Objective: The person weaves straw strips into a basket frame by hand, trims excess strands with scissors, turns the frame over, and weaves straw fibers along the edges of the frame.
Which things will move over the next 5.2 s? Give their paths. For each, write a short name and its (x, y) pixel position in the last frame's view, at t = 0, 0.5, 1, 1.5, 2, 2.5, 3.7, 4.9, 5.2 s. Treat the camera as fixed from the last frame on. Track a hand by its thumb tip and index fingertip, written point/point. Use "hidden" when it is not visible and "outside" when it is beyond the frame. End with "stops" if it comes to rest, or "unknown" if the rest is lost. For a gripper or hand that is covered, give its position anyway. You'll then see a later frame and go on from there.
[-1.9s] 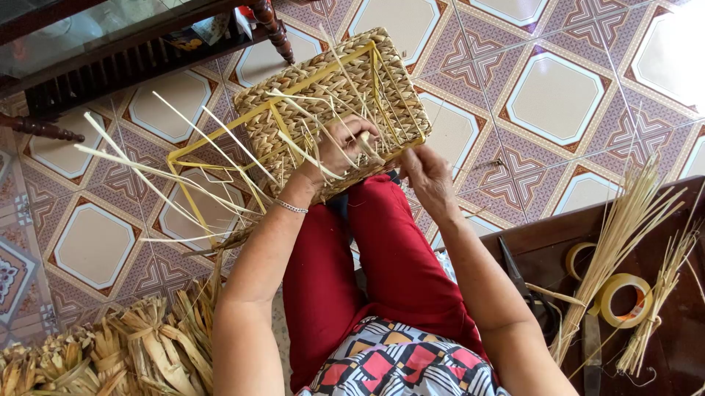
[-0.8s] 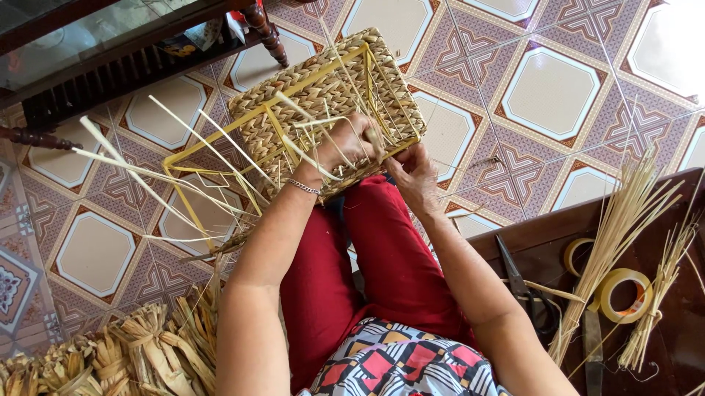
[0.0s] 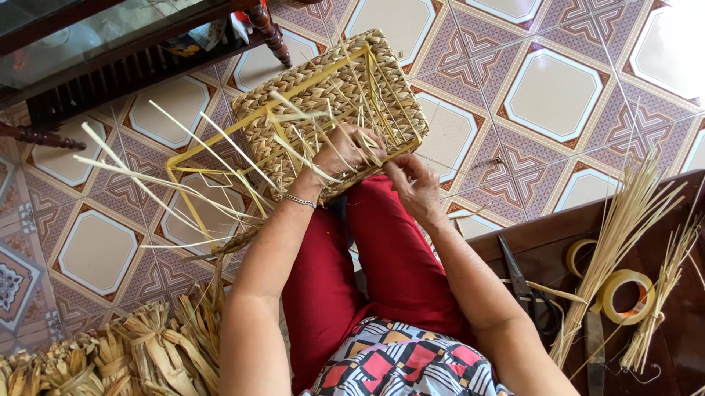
straw weaving strip: (377, 154) (404, 169) (397, 170) (416, 175) (393, 165) (390, 145) (388, 149) (405, 169) (409, 170)
left hand: (385, 156)/(383, 149) (378, 154)/(383, 150) (385, 175)/(385, 157) (386, 170)/(392, 148) (374, 151)/(397, 131) (384, 144)/(393, 137) (387, 152)/(395, 139) (390, 170)/(392, 157) (389, 168)/(394, 152)
right hand: (389, 164)/(389, 165) (426, 190)/(430, 193) (405, 176)/(408, 176) (431, 174)/(422, 168) (404, 178)/(410, 189) (415, 142)/(397, 159) (394, 158)/(417, 138) (413, 183)/(416, 174) (422, 176)/(426, 176)

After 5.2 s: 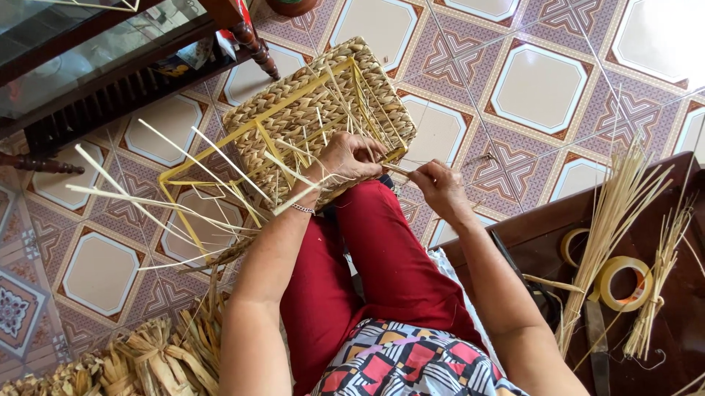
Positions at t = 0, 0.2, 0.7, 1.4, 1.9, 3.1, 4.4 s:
straw weaving strip: (399, 171) (405, 178) (387, 163) (396, 140) (386, 152) (396, 160) (401, 166)
left hand: (379, 169)/(383, 153) (378, 167)/(389, 146) (372, 161)/(385, 120) (379, 138)/(384, 127) (386, 148)/(385, 142) (388, 156)/(394, 142) (386, 152)/(390, 133)
right hand: (412, 175)/(417, 175) (416, 184)/(412, 177) (396, 179)/(400, 181) (405, 151)/(415, 140) (396, 157)/(403, 146) (407, 166)/(410, 165) (405, 176)/(413, 179)

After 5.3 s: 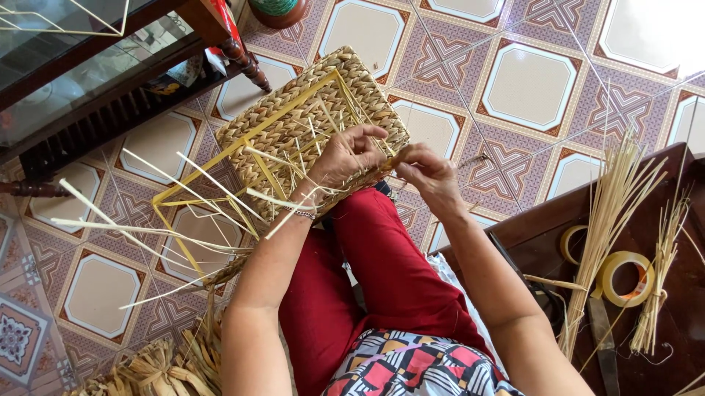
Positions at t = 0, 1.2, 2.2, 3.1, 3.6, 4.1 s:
straw weaving strip: (390, 157) (387, 151) (392, 167) (386, 147) stops
left hand: (383, 157)/(386, 135) (383, 153)/(381, 150) (378, 166)/(382, 153) (381, 149)/(383, 149) (357, 143)/(377, 126) (377, 158)/(373, 138)
right hand: (400, 168)/(397, 164) (391, 158)/(398, 153) (408, 180)/(411, 181) (398, 150)/(398, 140) (387, 153)/(393, 147) (385, 160)/(388, 149)

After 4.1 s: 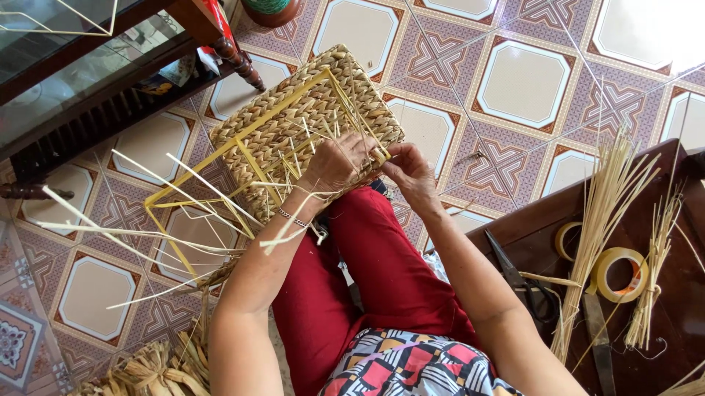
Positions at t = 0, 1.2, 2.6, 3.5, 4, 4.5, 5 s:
yellow wire basket frame with woven straw side: (270, 174) (269, 171) (274, 171) (289, 171) (298, 162) (287, 173) (282, 174)
straw weaving strip: (381, 152) (380, 152) (392, 161) (403, 150) (411, 135) (403, 146) (411, 149)
left hand: (376, 163)/(372, 142) (380, 153)/(375, 146) (383, 165)/(386, 153) (303, 205)/(307, 197) (305, 224)/(307, 219) (318, 198)/(321, 201) (306, 205)/(309, 206)
right hand: (385, 164)/(388, 153) (384, 170)/(394, 159) (407, 162)/(408, 165) (412, 145)/(410, 143) (424, 131)/(420, 127) (421, 147)/(416, 141) (439, 148)/(435, 142)

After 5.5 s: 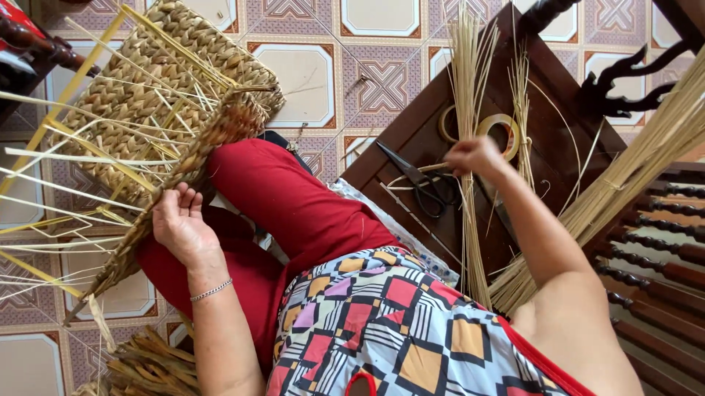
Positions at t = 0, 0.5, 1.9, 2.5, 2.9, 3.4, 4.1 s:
yellow wire basket frame with woven straw side: (127, 165) (134, 160) (139, 158) (139, 154) (139, 151) (129, 167) (146, 162)
black scissors: (416, 176) (406, 186) (48, 285) (59, 287) (93, 256) (187, 242) (270, 160)
left hand: (171, 191)/(172, 191) (184, 185)/(186, 185) (190, 190)/(199, 185) (191, 189)/(199, 187) (193, 190)/(200, 186) (209, 190)/(208, 192) (256, 100)/(252, 98)
right hand: (448, 157)/(448, 156) (434, 201)/(434, 186) (255, 164)/(278, 154) (259, 173)/(281, 161) (258, 169)/(267, 157) (339, 188)/(318, 166) (320, 169)/(316, 148)

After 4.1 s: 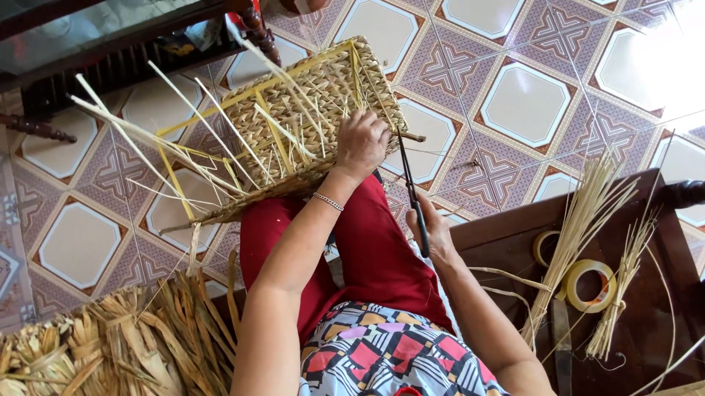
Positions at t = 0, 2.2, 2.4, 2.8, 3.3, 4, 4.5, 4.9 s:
yellow wire basket frame with woven straw side: (281, 143) (257, 131) (253, 132) (266, 135) (264, 109) (287, 115) (295, 105) (298, 109)
black scissors: (412, 192) (467, 261) (394, 319) (394, 319) (394, 319) hidden hidden hidden
left hand: (386, 132)/(383, 129) (182, 217)/(193, 227) (186, 207)/(186, 209) (196, 204)/(197, 202) (167, 195)/(176, 194) (204, 183)/(209, 181) (205, 154)/(208, 153) (208, 146)/(209, 147)
right hand: (410, 210)/(413, 191) (492, 258)/(510, 241) (453, 203)/(464, 196) (373, 134)/(386, 111) (392, 94)/(398, 79) (395, 113)/(399, 103) (398, 83)/(394, 78) (389, 76)/(388, 75)

